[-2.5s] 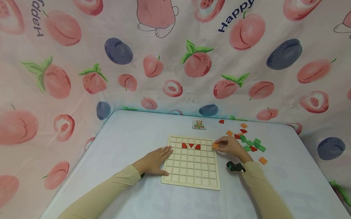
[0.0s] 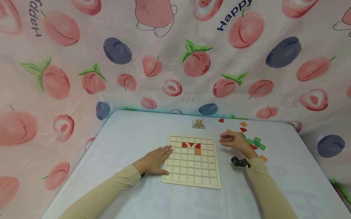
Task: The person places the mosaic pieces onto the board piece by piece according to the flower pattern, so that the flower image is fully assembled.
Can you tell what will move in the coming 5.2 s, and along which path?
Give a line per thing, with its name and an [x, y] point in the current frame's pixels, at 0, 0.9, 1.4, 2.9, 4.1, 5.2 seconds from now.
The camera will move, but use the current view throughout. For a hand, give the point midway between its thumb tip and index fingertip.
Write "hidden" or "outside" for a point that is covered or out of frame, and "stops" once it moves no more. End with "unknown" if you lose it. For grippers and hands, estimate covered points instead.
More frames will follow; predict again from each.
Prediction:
orange square tile: [223, 141] [223, 141] [223, 142] [193, 149] stops
right hand: [221, 140] [223, 141] [223, 142] [193, 150] [192, 151] [220, 143]

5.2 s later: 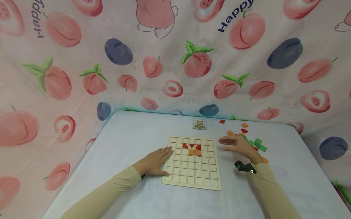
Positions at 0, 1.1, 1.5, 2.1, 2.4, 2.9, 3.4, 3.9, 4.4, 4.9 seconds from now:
orange square tile: [265, 160] [265, 160] [265, 160] [264, 161] [263, 160] [263, 160] [255, 157] [235, 148] [213, 144] [198, 145]
right hand: [221, 144] [262, 154] [266, 159] [265, 163] [265, 162] [264, 162] [256, 159] [236, 150] [213, 145] [199, 146]

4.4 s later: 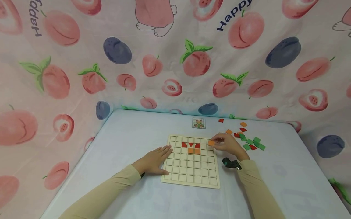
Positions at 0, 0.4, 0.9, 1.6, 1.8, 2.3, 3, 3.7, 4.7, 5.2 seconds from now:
orange square tile: [212, 143] [197, 144] [187, 146] [184, 150] stops
right hand: [213, 144] [198, 145] [188, 147] [185, 150] [185, 150] [193, 148] [225, 135] [230, 131] [228, 134] [228, 134]

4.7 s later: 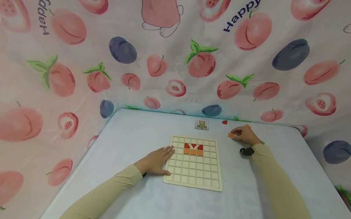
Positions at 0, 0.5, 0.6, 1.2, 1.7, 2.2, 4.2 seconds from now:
orange square tile: [231, 135] [231, 135] [231, 135] [220, 139] [208, 147] [199, 153] [193, 158]
right hand: [231, 135] [231, 136] [231, 136] [220, 140] [209, 147] [199, 153] [221, 149]

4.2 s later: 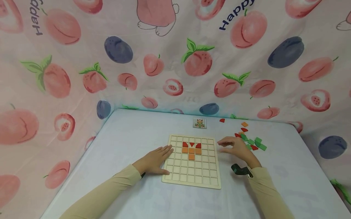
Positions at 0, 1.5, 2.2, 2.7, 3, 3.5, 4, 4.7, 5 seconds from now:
green quarter-circle tile: [258, 144] [258, 143] [257, 144] [257, 144] [257, 144] [255, 142] [239, 142] [208, 147] [197, 150]
right hand: [219, 147] [259, 144] [258, 146] [258, 147] [257, 147] [256, 144] [241, 143] [209, 148] [198, 150]

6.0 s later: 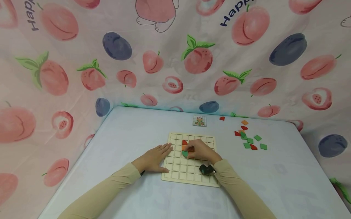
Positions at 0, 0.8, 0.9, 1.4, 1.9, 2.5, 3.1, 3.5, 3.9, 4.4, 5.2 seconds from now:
right hand: [186, 155] [186, 155] [187, 154] [208, 137] [233, 127] [247, 132] [243, 135] [243, 137] stops

